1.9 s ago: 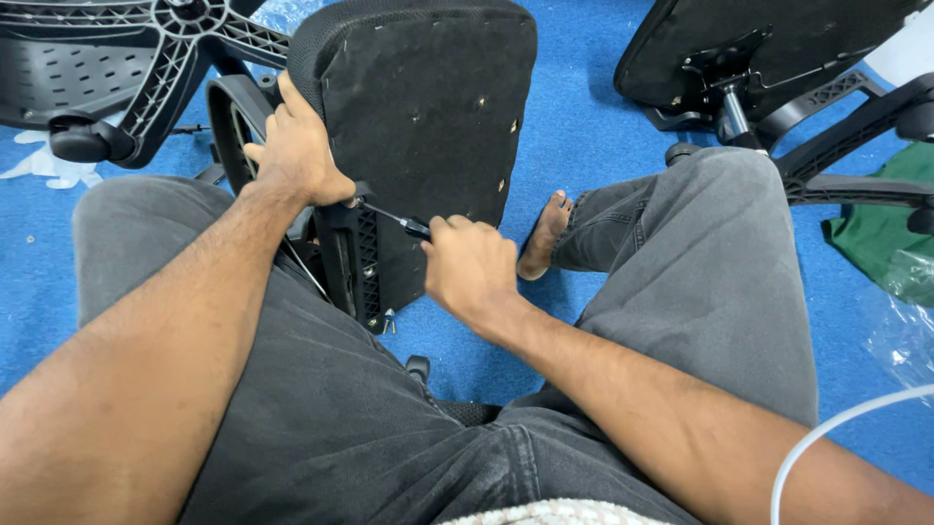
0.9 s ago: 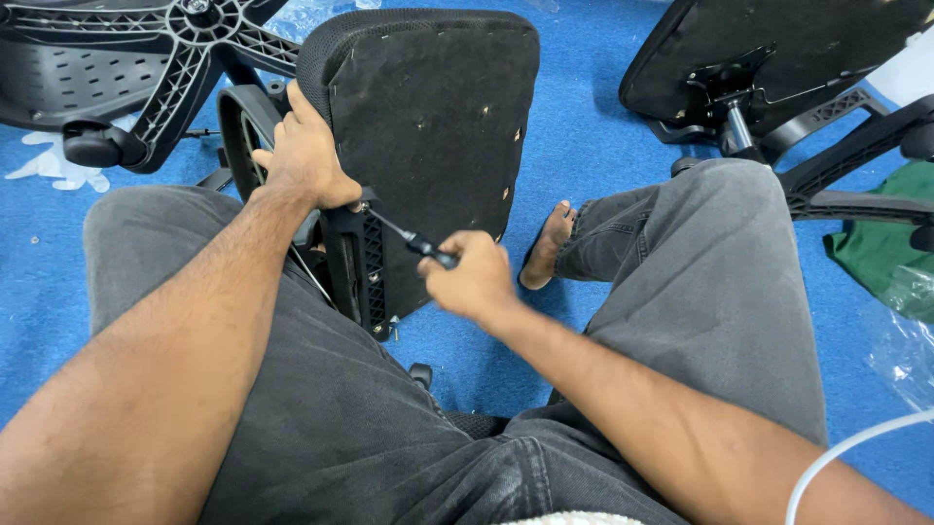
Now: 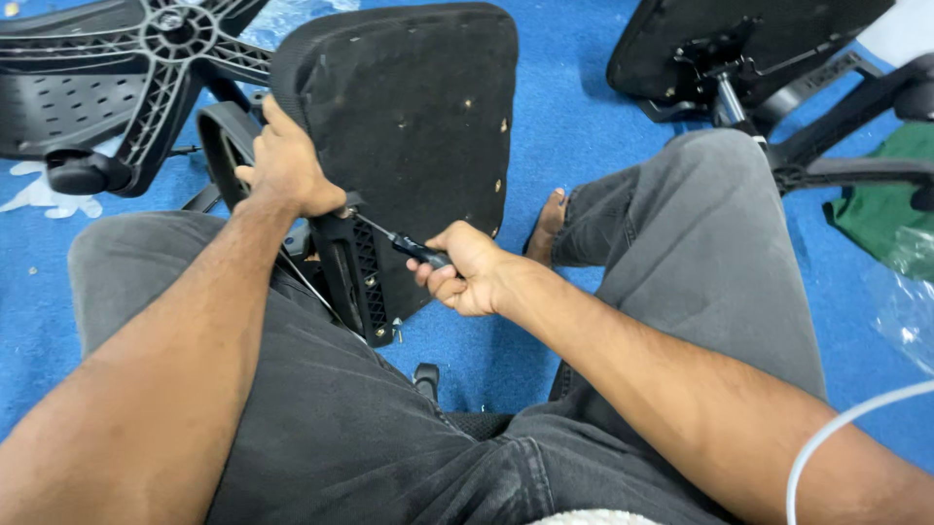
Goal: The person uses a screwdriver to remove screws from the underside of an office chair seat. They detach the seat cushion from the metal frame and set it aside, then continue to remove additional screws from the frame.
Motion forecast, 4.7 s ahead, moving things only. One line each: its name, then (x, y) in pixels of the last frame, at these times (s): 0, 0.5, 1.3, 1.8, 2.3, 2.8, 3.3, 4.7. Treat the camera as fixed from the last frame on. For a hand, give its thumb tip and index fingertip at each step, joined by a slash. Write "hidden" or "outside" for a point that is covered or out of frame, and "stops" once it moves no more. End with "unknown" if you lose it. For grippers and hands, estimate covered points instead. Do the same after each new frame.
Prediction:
black-handled screwdriver: (409, 246) (404, 241) (405, 246) (411, 242) (413, 231) (414, 232) (431, 220) (434, 215)
black chair seat with loop armrest: (379, 159) (379, 158) (378, 160) (379, 158) (387, 156) (385, 161) (388, 151) (394, 146)
left hand: (346, 199)/(259, 91) (348, 200)/(253, 94) (349, 205)/(256, 96) (355, 200)/(256, 96) (363, 161)/(284, 115) (312, 128)/(246, 162) (354, 144)/(318, 141) (371, 132)/(311, 131)
right hand: (414, 234)/(415, 264) (414, 236)/(417, 255) (419, 252)/(427, 263) (418, 244)/(423, 255) (420, 243)/(435, 236) (419, 248)/(435, 249) (433, 238)/(448, 234) (442, 225)/(442, 233)

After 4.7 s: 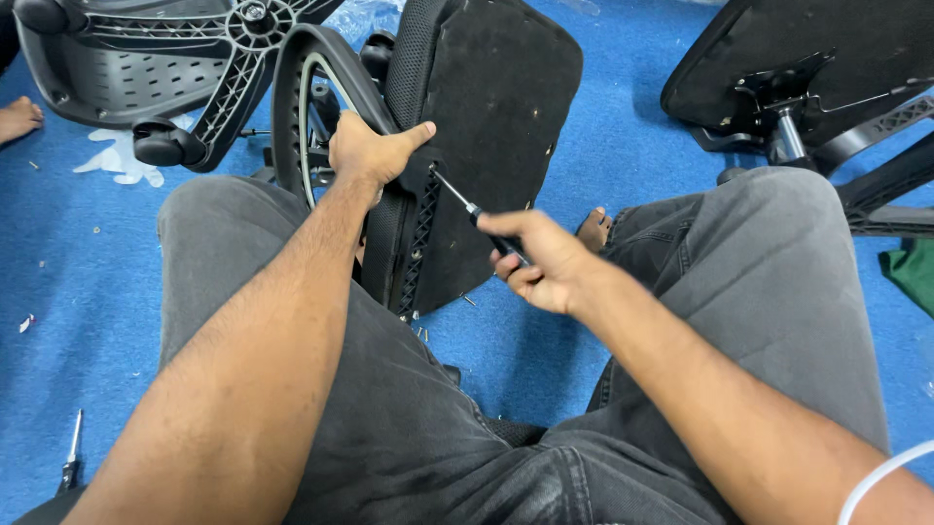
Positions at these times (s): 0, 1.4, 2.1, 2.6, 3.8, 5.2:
left hand: (431, 135)/(373, 129) (426, 135)/(372, 131) (429, 140)/(370, 133) (425, 138)/(370, 133) (416, 128)/(383, 127) (427, 189)/(360, 146)
right hand: (490, 230)/(488, 238) (495, 234)/(509, 237) (495, 237)/(507, 238) (500, 232)/(510, 228) (479, 231)/(487, 239) (490, 218)/(485, 219)

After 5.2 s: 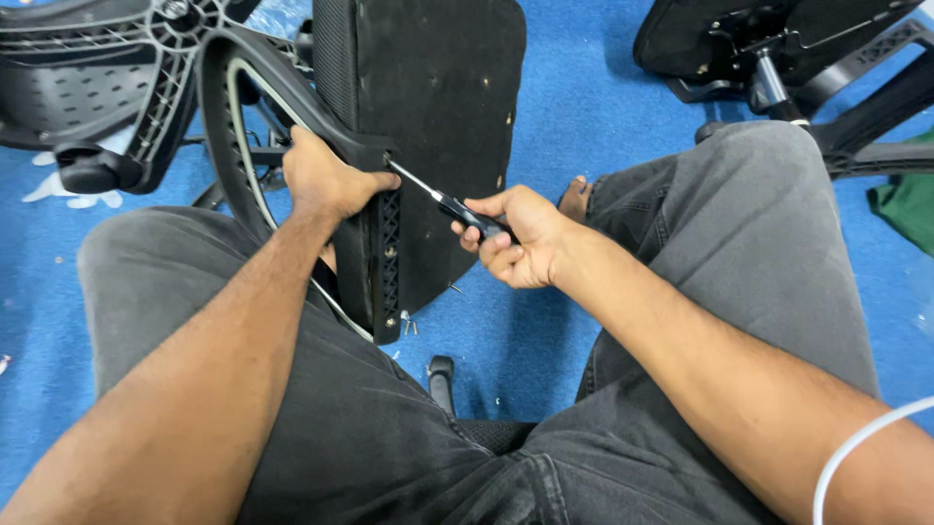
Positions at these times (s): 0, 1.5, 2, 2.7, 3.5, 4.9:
black-handled screwdriver: (451, 206) (459, 175) (460, 169) (458, 178) (471, 199) (461, 176)
left hand: (394, 182)/(317, 143) (392, 190)/(313, 152) (391, 188)/(314, 148) (332, 113)/(317, 134) (361, 134)/(326, 144) (335, 115)/(338, 118)
right hand: (461, 208)/(457, 209) (488, 189)/(491, 162) (500, 148)/(511, 151) (485, 196)/(498, 173) (513, 188)/(519, 215) (498, 169)/(504, 194)

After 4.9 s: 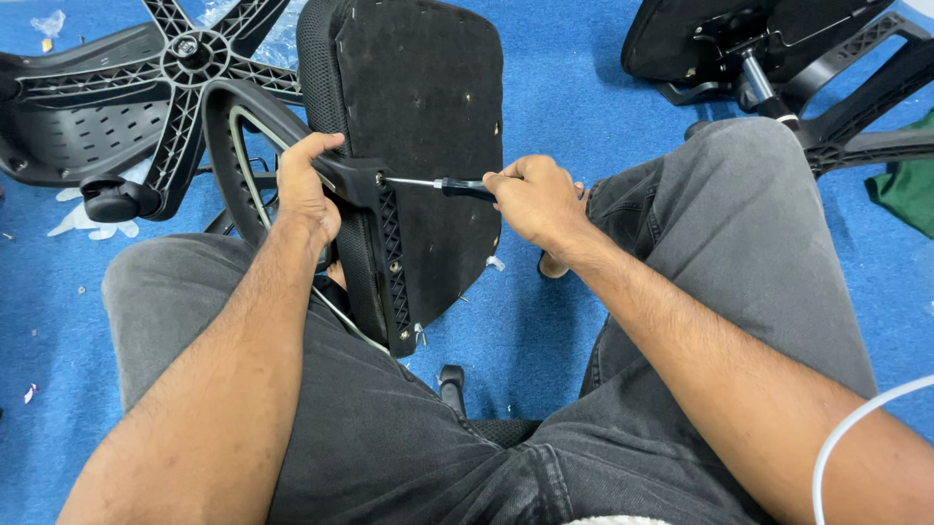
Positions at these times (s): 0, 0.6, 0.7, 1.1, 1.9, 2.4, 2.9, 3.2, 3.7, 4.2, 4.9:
black-handled screwdriver: (454, 185) (460, 194) (466, 204) (466, 198) (469, 210) (464, 202) (465, 215) stops
black chair seat with loop armrest: (388, 160) (399, 166) stops
left hand: (331, 136)/(335, 139) (394, 204)/(310, 172) (395, 204)/(312, 173) stops
right hand: (489, 177)/(497, 200) (482, 182)/(495, 196) (485, 180)/(497, 209) (497, 187)/(495, 193) (476, 208)/(497, 208) (479, 214)/(490, 206) (475, 212)/(483, 230) (475, 223)/(486, 223) (479, 221)/(483, 215) (476, 230)/(487, 222) (479, 214)/(485, 219)

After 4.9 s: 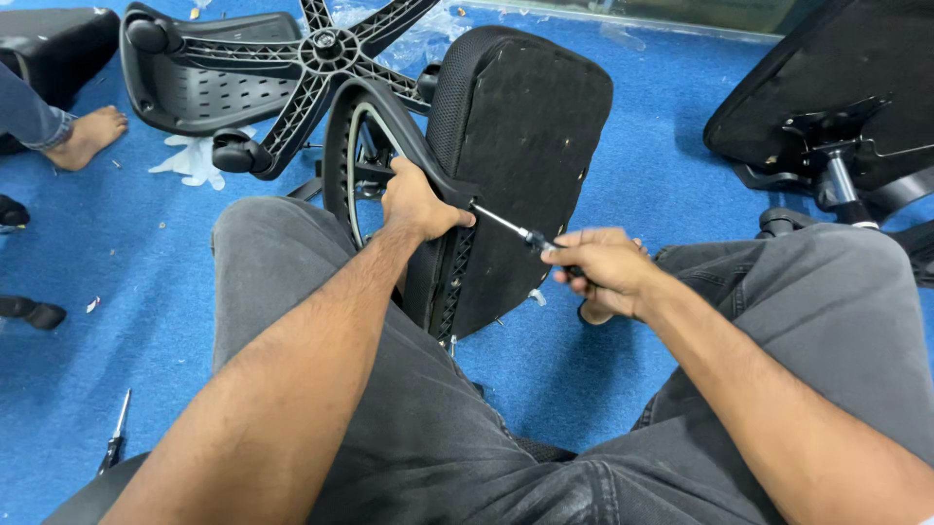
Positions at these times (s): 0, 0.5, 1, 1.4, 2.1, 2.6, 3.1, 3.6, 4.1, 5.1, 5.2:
black-handled screwdriver: (537, 241) (533, 247) (530, 237) (535, 225) (535, 221) (535, 235) stops
right hand: (548, 245)/(552, 250) (545, 240)/(555, 263) (543, 241)/(546, 247) (546, 237)/(550, 223) (545, 238)/(552, 228) (539, 223)/(546, 244) (542, 231)/(550, 243) (538, 241)/(545, 234) (540, 231)/(536, 251) (539, 240)/(549, 240) (535, 237)/(547, 237)

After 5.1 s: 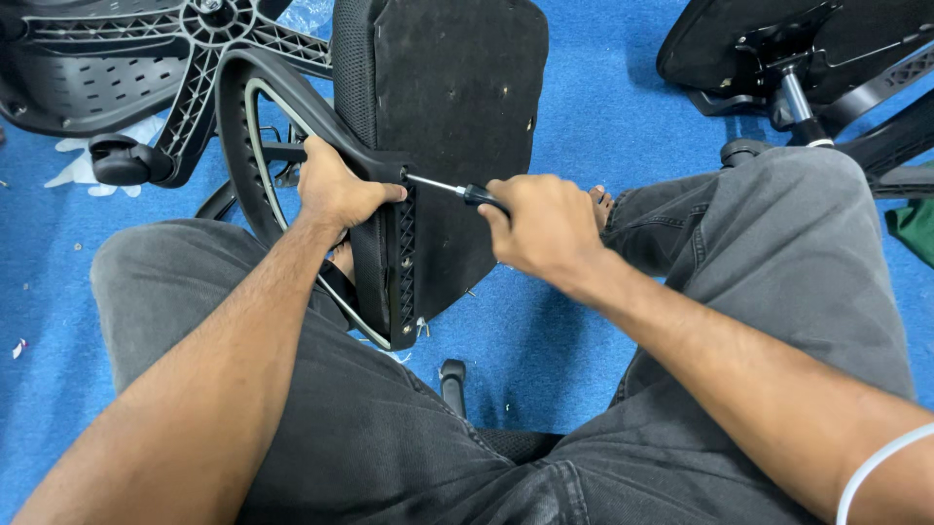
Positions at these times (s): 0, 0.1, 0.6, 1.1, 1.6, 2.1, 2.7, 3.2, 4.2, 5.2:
black-handled screwdriver: (477, 195) (476, 203) (482, 207) (477, 193) (478, 205) (535, 166) (547, 153) (543, 178) (552, 177) hidden
black chair seat with loop armrest: (410, 150) (410, 149) (411, 151) (413, 149) (412, 148) (403, 148) (408, 136) (449, 122) (489, 112) (502, 107)
left hand: (402, 196)/(327, 151) (402, 196)/(326, 151) (404, 197)/(327, 151) (406, 195)/(333, 153) (403, 192)/(331, 149) (412, 186)/(325, 146) (423, 170)/(362, 128) (468, 148)/(407, 48) (545, 131)/(511, 37) (455, 96)/(414, 121)
right hand: (484, 213)/(496, 211) (479, 211)/(493, 209) (485, 199)/(488, 220) (487, 209)/(490, 193) (483, 193)/(480, 218) (531, 146)/(535, 178) (542, 136)/(546, 164) (535, 183)/(530, 194) (517, 161)/(541, 194) (524, 140)/(554, 199)

